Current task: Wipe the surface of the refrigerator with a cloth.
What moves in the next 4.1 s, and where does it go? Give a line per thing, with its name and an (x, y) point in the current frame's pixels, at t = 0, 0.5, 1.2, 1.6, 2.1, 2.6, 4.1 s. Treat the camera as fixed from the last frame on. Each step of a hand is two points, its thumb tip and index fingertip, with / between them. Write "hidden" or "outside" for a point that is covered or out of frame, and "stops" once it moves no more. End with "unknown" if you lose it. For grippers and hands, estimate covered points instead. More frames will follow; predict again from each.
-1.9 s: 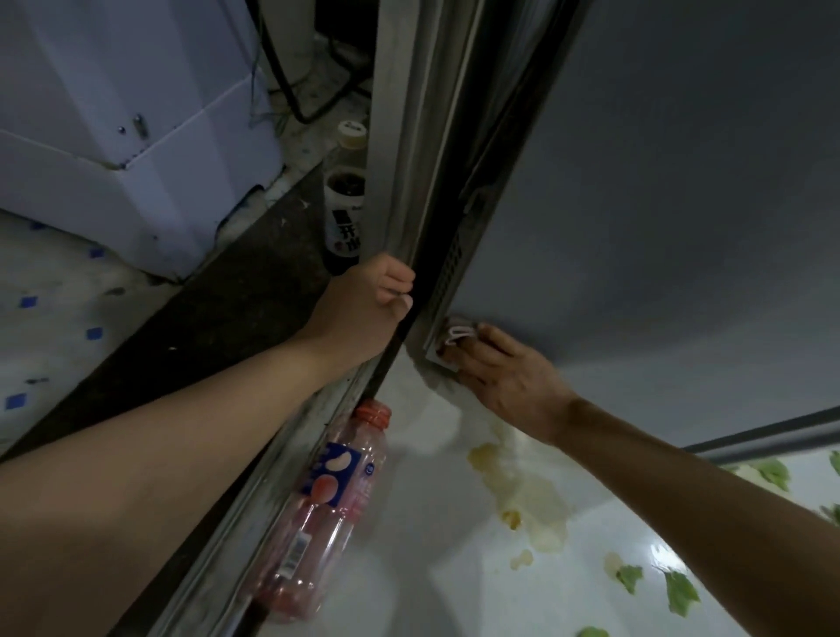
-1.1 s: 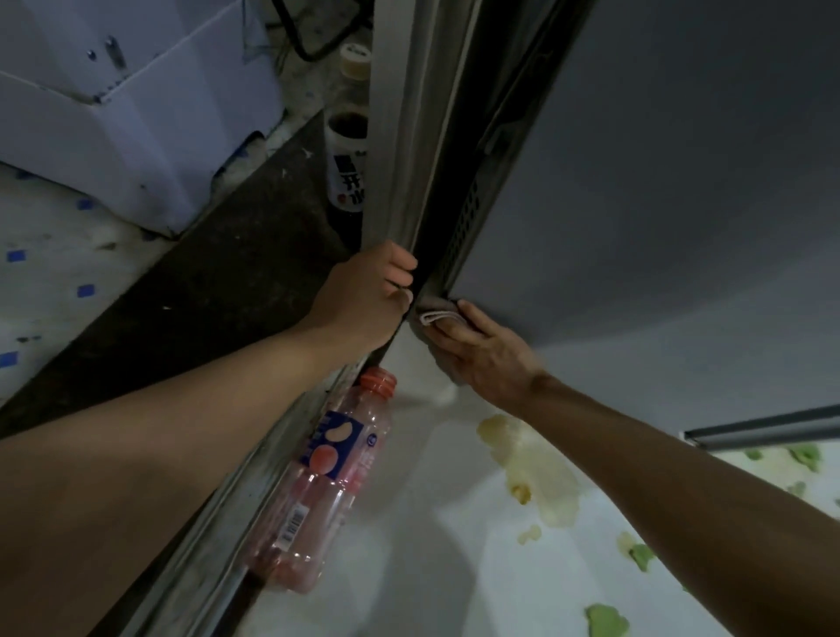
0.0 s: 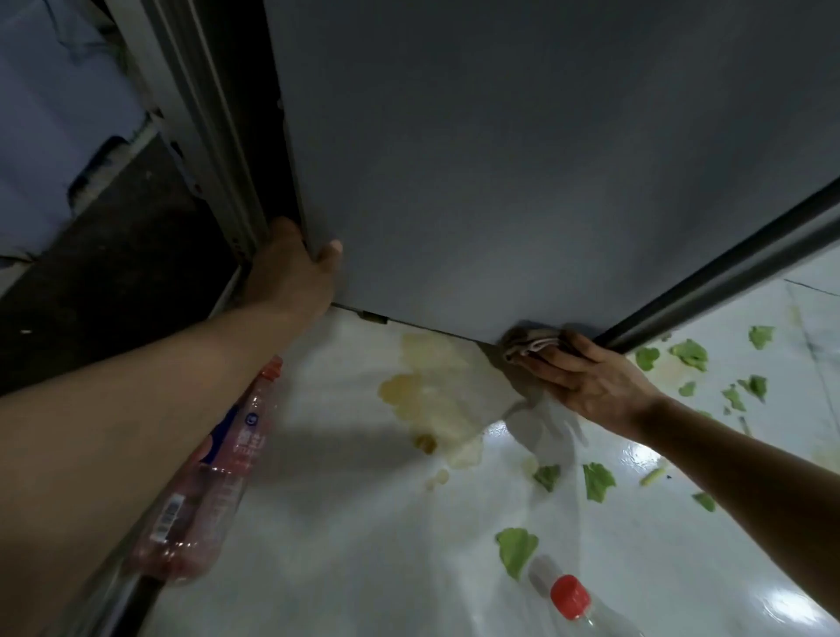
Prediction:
brown cloth: (532, 343) (488, 329) (589, 338) outside hidden hidden (705, 290)
left hand: (334, 236)/(301, 237) (420, 306)/(460, 270) (415, 311)/(455, 270) (517, 259)/(601, 185) unknown
right hand: (600, 370)/(548, 360) (546, 369)/(496, 364) (641, 380)/(600, 367) (790, 312)/(788, 266) unknown

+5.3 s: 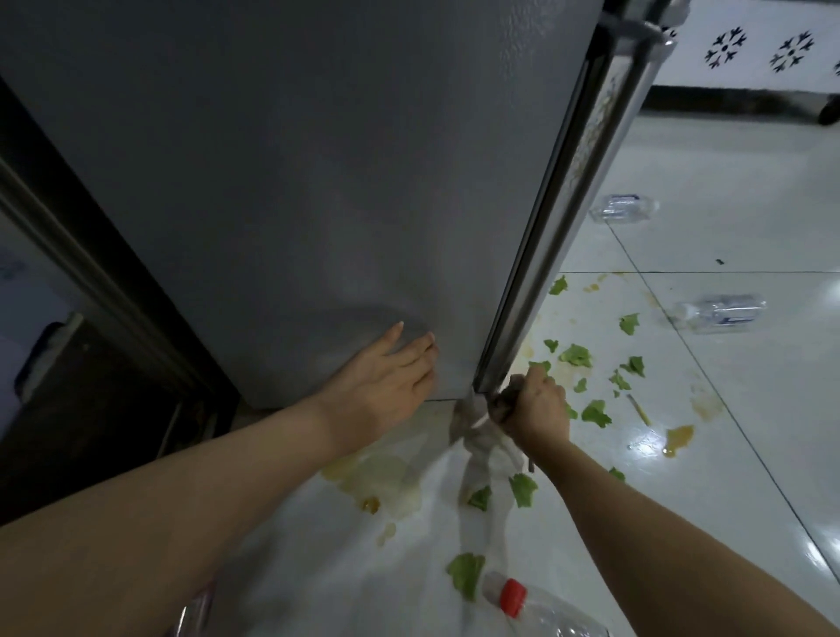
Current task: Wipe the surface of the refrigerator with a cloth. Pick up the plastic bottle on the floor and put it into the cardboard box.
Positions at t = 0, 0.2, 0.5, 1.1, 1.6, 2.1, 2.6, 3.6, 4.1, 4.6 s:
brown cloth: (507, 401) (529, 397) (628, 348) hidden hidden hidden outside outside outside hidden
left hand: (420, 378)/(436, 360) (414, 386)/(419, 392) (388, 351)/(436, 303) unknown
right hand: (501, 395)/(527, 386) (530, 390)/(549, 382) (629, 351)/(663, 333) unknown

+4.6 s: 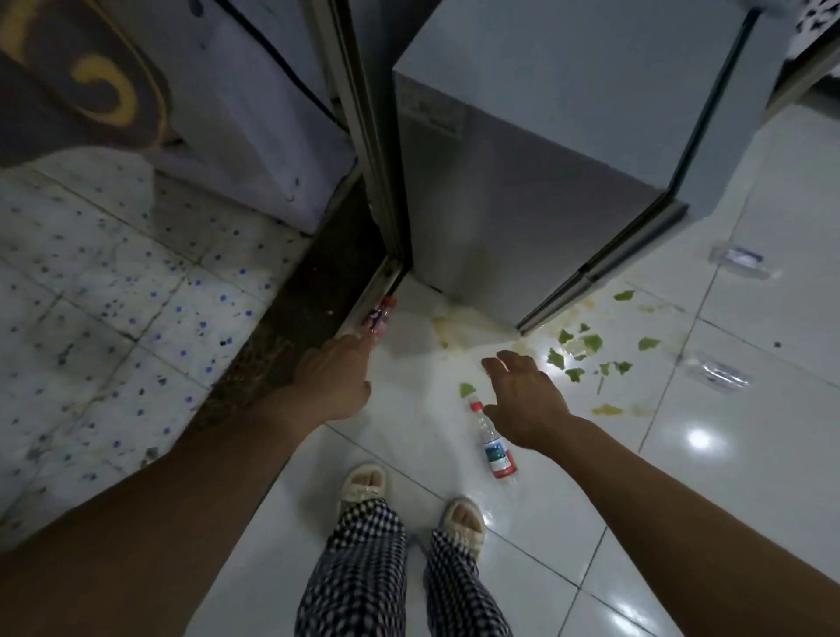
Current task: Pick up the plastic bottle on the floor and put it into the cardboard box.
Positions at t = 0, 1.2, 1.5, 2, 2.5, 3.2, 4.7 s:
pink plastic bottle: (378, 319) (377, 325) (394, 337) (454, 376) (521, 396) (787, 364) (737, 267)
clear water bottle with red cap: (495, 444) (495, 444) (495, 444) (488, 438) (564, 454) outside outside
left hand: (369, 377)/(374, 340) (378, 350)/(369, 319) (393, 363)/(384, 329) (444, 401)/(447, 364) (510, 426)/(518, 383) (794, 405)/(790, 346) (784, 275)/(742, 261)
right hand: (481, 403)/(485, 356) (428, 396)/(440, 377) (447, 410)/(463, 389) (487, 458)/(506, 436) (553, 470)/(583, 464) outside outside

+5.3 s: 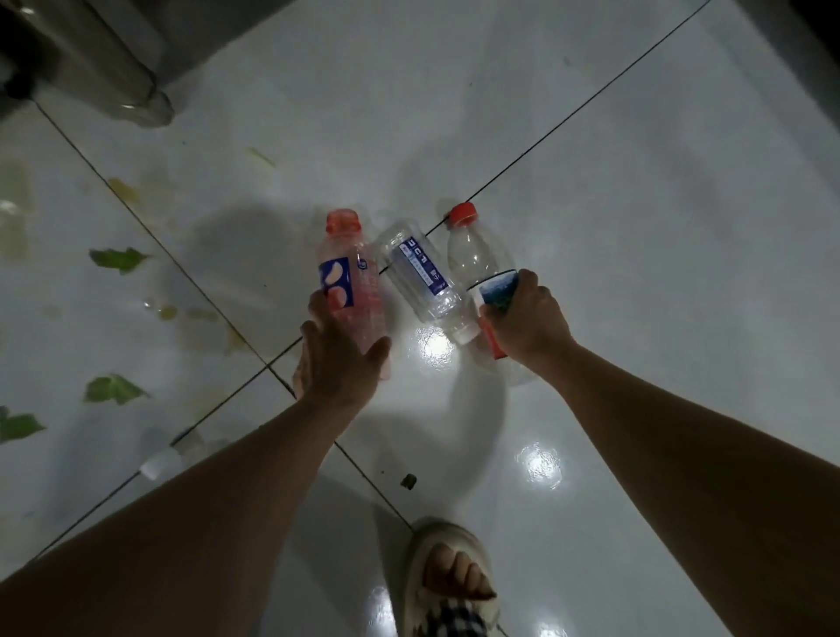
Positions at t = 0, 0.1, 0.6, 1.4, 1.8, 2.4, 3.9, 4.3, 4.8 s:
pink plastic bottle: (352, 289) (360, 293) (343, 309) (343, 309) (343, 309) (343, 309) (343, 309) (343, 309) hidden
small clear bottle with white cap: (184, 456) (184, 456) (184, 456) (184, 456) (204, 479) (324, 369) hidden hidden hidden
left hand: (389, 338)/(326, 288) (396, 349)/(335, 292) (230, 451)/(163, 378) (213, 569)/(142, 548) (249, 501)/(150, 503) (354, 427)/(272, 373) unknown
right hand: (483, 303)/(513, 284) (478, 312)/(513, 288) (448, 399)/(502, 300) (348, 506)/(365, 417) (363, 487)/(363, 416) (503, 415)/(533, 347) unknown

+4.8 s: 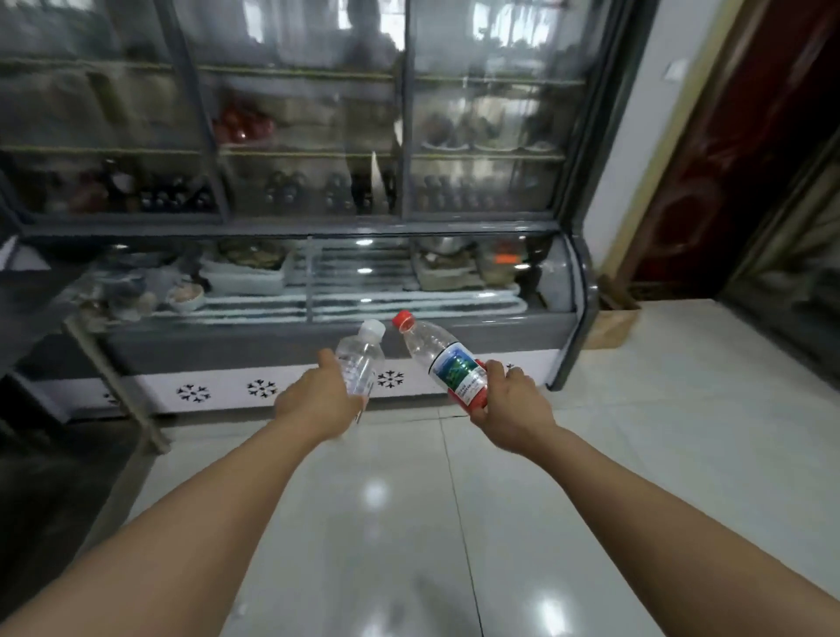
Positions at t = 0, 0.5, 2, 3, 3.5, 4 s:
clear water bottle with red cap: (448, 364) (808, 370) outside (772, 175) (708, 183) (661, 196)
small clear bottle with white cap: (358, 365) (698, 345) (832, 218) (750, 181) (712, 191) (682, 198)
left hand: (361, 391)/(331, 364) (714, 370)/(676, 334) outside/(826, 209) (761, 181)/(745, 176) (712, 193)/(698, 192) (678, 205)/(666, 208)
right hand: (470, 401)/(486, 361) (835, 412)/outside outside (790, 181)/(789, 171) (725, 185)/(717, 178) (675, 196)/(664, 191)

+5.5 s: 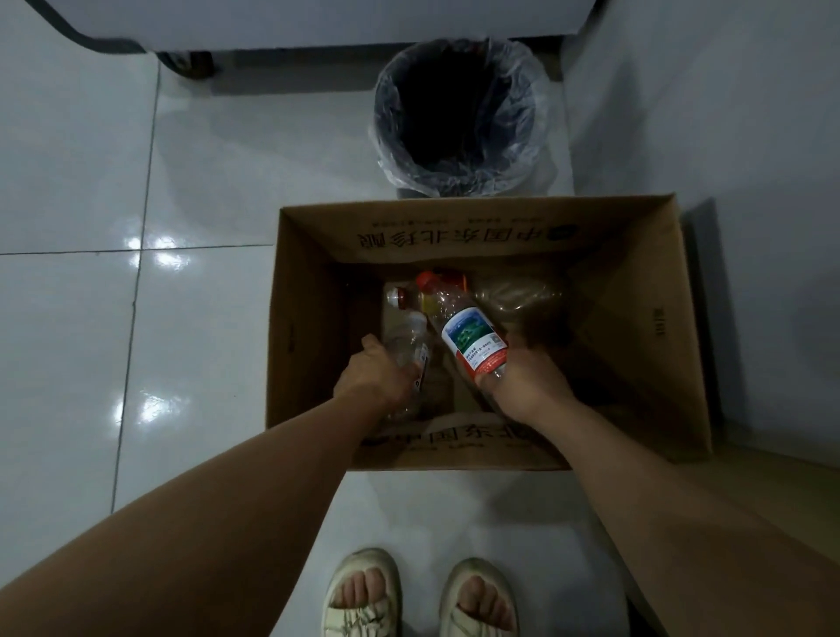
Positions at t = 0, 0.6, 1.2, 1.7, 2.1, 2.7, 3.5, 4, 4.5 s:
clear water bottle with red cap: (467, 335) (490, 343) (536, 382) (536, 382) hidden hidden hidden hidden hidden
small clear bottle with white cap: (407, 365) (507, 409) (507, 409) hidden hidden hidden hidden hidden hidden
left hand: (416, 362)/(374, 342) (403, 337)/(372, 304) unknown
right hand: (473, 373)/(504, 332) (491, 387)/(511, 325) unknown

